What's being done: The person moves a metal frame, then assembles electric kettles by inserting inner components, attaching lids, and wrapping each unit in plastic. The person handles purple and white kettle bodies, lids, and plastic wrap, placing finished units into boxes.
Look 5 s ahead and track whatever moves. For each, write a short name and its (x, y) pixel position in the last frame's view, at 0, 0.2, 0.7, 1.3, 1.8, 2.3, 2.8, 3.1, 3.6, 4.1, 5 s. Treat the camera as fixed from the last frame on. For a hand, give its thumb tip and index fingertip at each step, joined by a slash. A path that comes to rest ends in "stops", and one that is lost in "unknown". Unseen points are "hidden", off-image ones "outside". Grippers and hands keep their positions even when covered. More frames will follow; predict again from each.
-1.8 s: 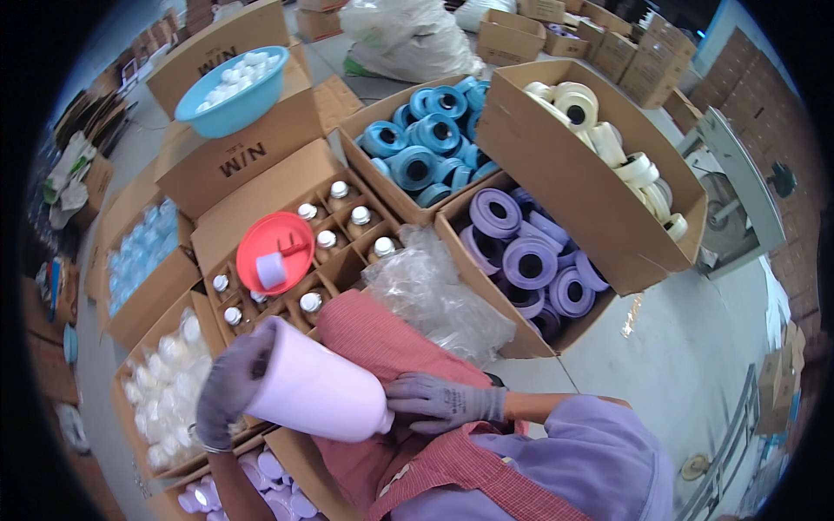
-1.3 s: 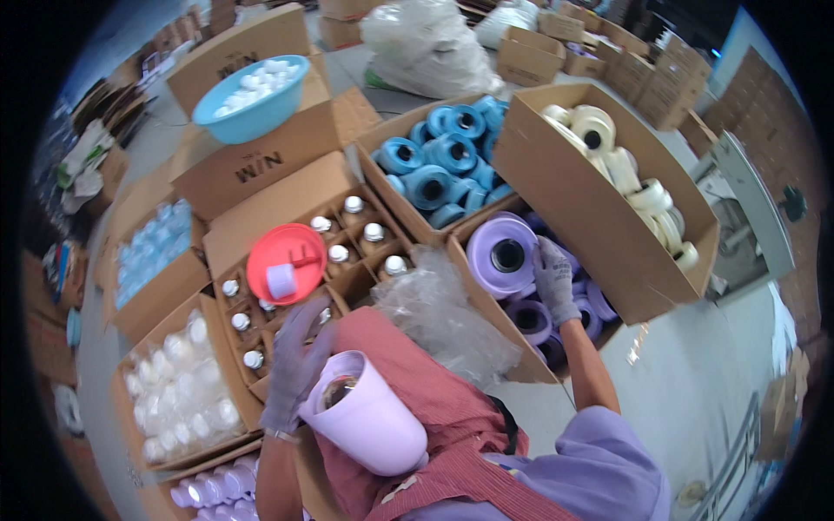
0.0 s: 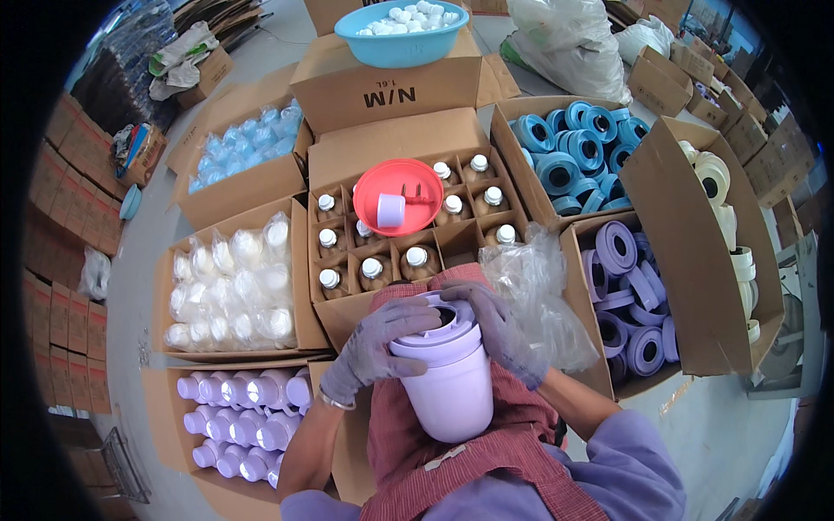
purple kettle body: (447, 387) (457, 391) (458, 397) (449, 396) (506, 406) (492, 382) (464, 340) (450, 320) (390, 300) (321, 289) (352, 363)
purple round kettle base: (434, 326) (441, 331) (455, 342) (439, 334) (573, 388) (562, 363) (538, 319) (525, 302) (450, 257) (328, 238) (402, 341)
red two-pronged wrench: (416, 197) (416, 197) (416, 197) (416, 197) (416, 197) (416, 197) (416, 197) (416, 197) (416, 197) (420, 229) (439, 352)
left hand: (431, 374)/(434, 320) (468, 374)/(444, 330) (430, 338)/(442, 325) (403, 336)/(409, 316) (441, 404)/(436, 371) (439, 370)/(445, 347) (417, 356)/(426, 331) (399, 332)/(413, 314) (330, 297)/(343, 285) (293, 303)/(291, 293) (342, 316)/(356, 314)
right hand: (465, 300)/(446, 297) (446, 296)/(423, 313) (491, 309)/(466, 310) (472, 344)/(457, 344) (561, 342)/(550, 349) (564, 302)/(522, 312) (517, 267)/(495, 266) (513, 242)/(483, 245) (452, 229)/(430, 202) (426, 205)/(422, 195) (432, 320)/(427, 317)

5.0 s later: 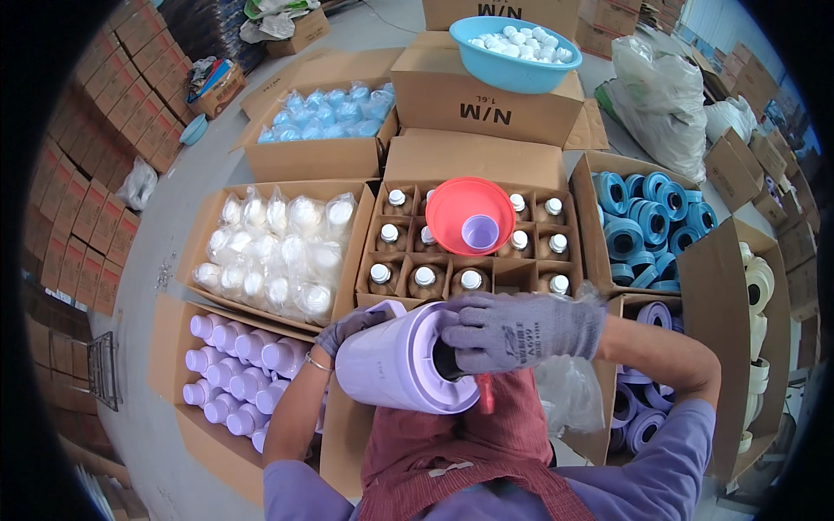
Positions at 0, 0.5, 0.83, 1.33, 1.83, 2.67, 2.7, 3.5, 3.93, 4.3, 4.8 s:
purple kettle body: (384, 361) (410, 363) (388, 387) (377, 269) (433, 319) (466, 401) (466, 401) (466, 401) (466, 401) (477, 392) (327, 399)
purple round kettle base: (443, 358) (445, 306) (386, 326) (319, 267) (349, 343) hidden hidden hidden hidden hidden (390, 390)
purple cup lid: (480, 233) (480, 233) (485, 234) (474, 256) (473, 282) (471, 333) (471, 333) (471, 333) (471, 333) (493, 314) (254, 415)
red two-pronged wrench: (483, 386) (477, 244) (474, 207) (493, 207) stops
clear plastic bag: (315, 300) (315, 300) (315, 300) hidden hidden (332, 241) (324, 221) (396, 258) (460, 286) (479, 375) (321, 409)
left hand: (390, 313)/(402, 315) (352, 364)/(357, 353) (350, 376)/(361, 365) (396, 318)/(391, 311) (413, 335)/(404, 307) (340, 231)/(338, 225) (325, 216)/(325, 209) (408, 256)/(407, 251) (397, 388)/(405, 374) (401, 393)/(405, 374) (337, 440)/(336, 426)
right hand: (484, 352)/(481, 348) (460, 257)/(470, 266) (483, 221)/(487, 208) (478, 285)/(493, 251) (515, 250)/(478, 255) (466, 279)/(460, 270) (452, 282)/(447, 258) (424, 267)/(430, 247) (517, 377)/(518, 366) (510, 471)/(506, 464) (388, 370)/(373, 357)

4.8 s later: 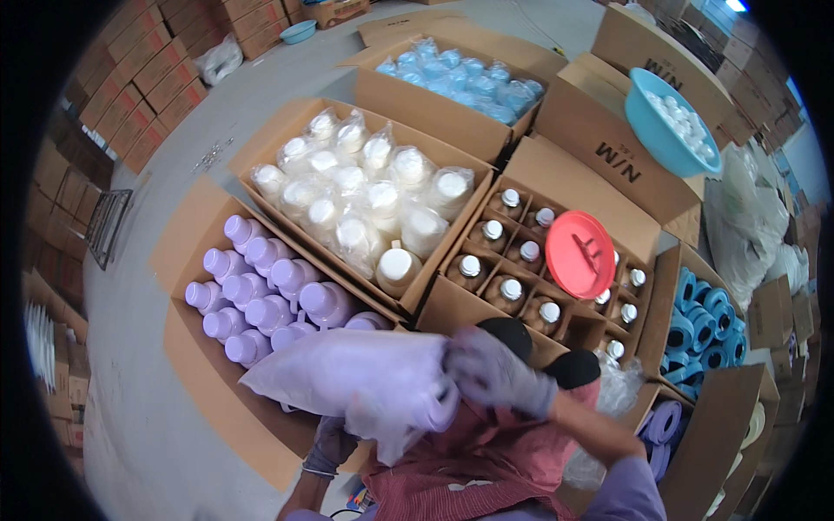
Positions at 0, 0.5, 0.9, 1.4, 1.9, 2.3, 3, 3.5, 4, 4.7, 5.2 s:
purple kettle body: (365, 378) (266, 323) (342, 223) (395, 267) (399, 266) stops
purple cup lid: (280, 375) (278, 256) (286, 192) (395, 264) (401, 264) (407, 265) (407, 265) (407, 265) (407, 265) (407, 265) hidden
clear plastic bag: (352, 384) (265, 318) (342, 227) (391, 262) (386, 253) (386, 253) (386, 253) (386, 253) (386, 253) (386, 253) hidden
white kettle body: (397, 272) (393, 269) (512, 165) (591, 250) (532, 280) (540, 399) (514, 404) (514, 404) (465, 402) (508, 391) (532, 371)
white cup lid: (395, 264) (387, 264) (603, 199) (616, 335) (598, 351) (591, 282) (599, 275) stops
silver glass flask liner: (612, 350) (612, 350) (612, 350) (612, 350) (612, 350) (612, 350) (635, 325) (583, 288) (576, 331) (558, 397) hidden
left hand: (350, 419)/(352, 401) (267, 358)/(267, 344) (321, 244)/(328, 239) (372, 233)/(382, 229) (491, 215)/(494, 226) (532, 387)/(557, 366) (573, 280)/(570, 286) (583, 226)/(595, 235) (434, 388)/(444, 353) (493, 405)/(495, 364) (517, 360)/(536, 330)
right hand: (458, 379)/(450, 361) (396, 269)/(379, 250) (609, 221)/(618, 181) (640, 338)/(626, 316) (584, 372)/(616, 334) (589, 290)/(612, 273) (617, 340)/(639, 326) (601, 389)/(622, 357) (528, 459)/(559, 415) (557, 455)/(620, 390) (529, 475)/(584, 452)

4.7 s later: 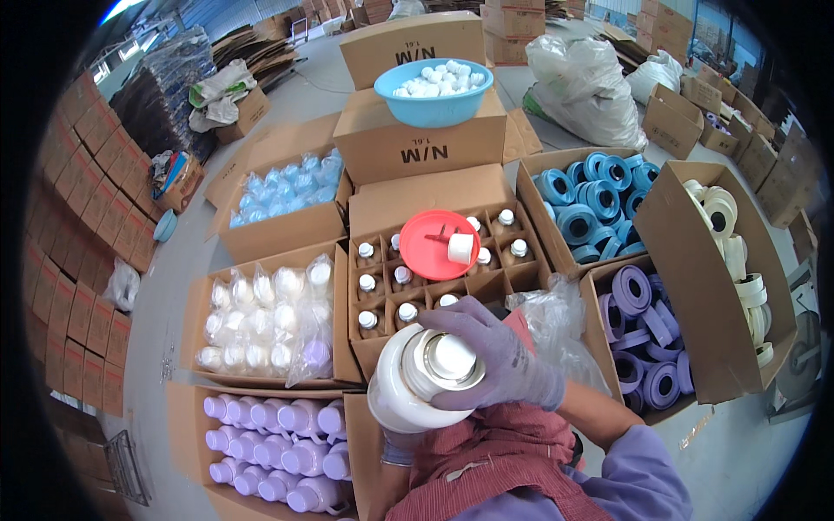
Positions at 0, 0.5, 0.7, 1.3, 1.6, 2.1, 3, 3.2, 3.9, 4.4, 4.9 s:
white kettle body: (414, 382) (417, 356) (472, 395) (497, 404) (512, 409) stops
cardboard box of cream kettle bases: (717, 274) (717, 274) (717, 274) (722, 278) (728, 279) (728, 277) (715, 356) (727, 350) (700, 388) (745, 381) (743, 476)
left hand: (440, 401)/(417, 371) (404, 357)/(403, 327) (451, 361)/(452, 349) (702, 287)/(727, 274) (666, 310)/(670, 304) (662, 316)/(680, 303) (697, 301)/(690, 316) (712, 290)/(704, 306) (666, 307)/(664, 303) (681, 314)/(688, 299) (706, 411)/(711, 404)
right hand: (436, 399)/(423, 321) (485, 430)/(500, 382) (631, 337)/(642, 305) (759, 374)/(755, 376) (749, 400)/(750, 396) (749, 402)/(754, 393) (716, 472)/(700, 477) (781, 401)/(784, 403) (739, 437)/(732, 440) (750, 481)/(751, 472) unknown

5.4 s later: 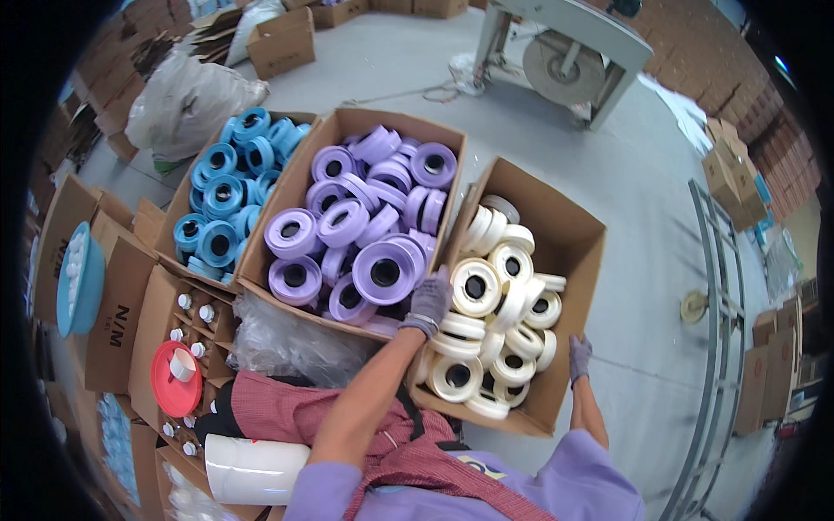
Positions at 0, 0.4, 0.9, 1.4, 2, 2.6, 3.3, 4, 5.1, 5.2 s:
white kettle body: (257, 470) (257, 470) (257, 470) (280, 473) (283, 468) (283, 468) (290, 475) (305, 466) (264, 443) (273, 440)
cardboard box of cream kettle bases: (508, 300) (480, 298) stops
cream round kettle base: hidden (509, 313) (491, 280) (474, 299) (174, 400) (176, 425) (248, 442) (279, 426) (281, 382) (290, 379)
left hand: (451, 282)/(450, 273) (408, 324)/(412, 310) (168, 458)/(173, 442) (204, 465)/(215, 448) (192, 436)/(158, 411) (165, 472)/(158, 437) (247, 484)/(223, 454) (258, 451)/(235, 442) (235, 473)/(231, 460) (228, 472)/(230, 457)
right hand: (573, 336)/(573, 327) (544, 322)/(564, 308) (489, 291)/(508, 284) (474, 347)/(478, 316) (153, 400)/(152, 404) (183, 450)/(166, 431) (210, 419)/(213, 421) (278, 468)/(241, 461) (229, 370)/(233, 377) (234, 359)/(242, 374)

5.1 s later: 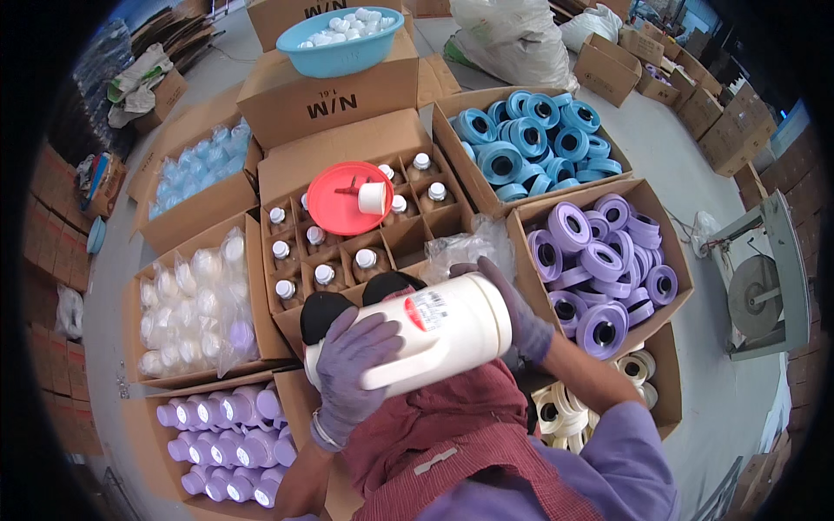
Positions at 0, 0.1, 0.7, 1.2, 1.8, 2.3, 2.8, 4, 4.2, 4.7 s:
red two-pronged wrench: (348, 188) (348, 188) (348, 188) (348, 188) (348, 188) (348, 188) (348, 188) (340, 288) (368, 276) (378, 209)
white kettle body: (414, 339) (421, 343) (404, 319) (379, 321) (242, 247) (273, 246) (311, 345) (310, 351) (311, 343) (378, 369)
white cup lid: (373, 198) (373, 198) (373, 198) (373, 198) (351, 196) hidden hidden hidden hidden (366, 280)
cream round kettle base: (490, 314) (493, 317) (481, 291) (433, 271) (197, 238) (200, 229) (373, 341) (341, 304) (361, 300) hidden
left hand: (376, 341)/(386, 327) (372, 334)/(386, 323) (375, 328)/(381, 304) (311, 325)/(313, 307) (257, 277)/(260, 259) (308, 289)/(282, 278) (236, 324)/(253, 318) (256, 342)/(263, 339) (247, 350)/(253, 345) (322, 319)/(317, 294)
right hand: (481, 265)/(453, 266) (477, 258)/(451, 269) (469, 232)/(436, 245) (416, 236)/(394, 217) (356, 218)/(361, 185) (349, 258)/(329, 246) (376, 213)/(380, 216) (338, 302)/(336, 284) (364, 291)/(364, 281) (386, 209)/(387, 203)

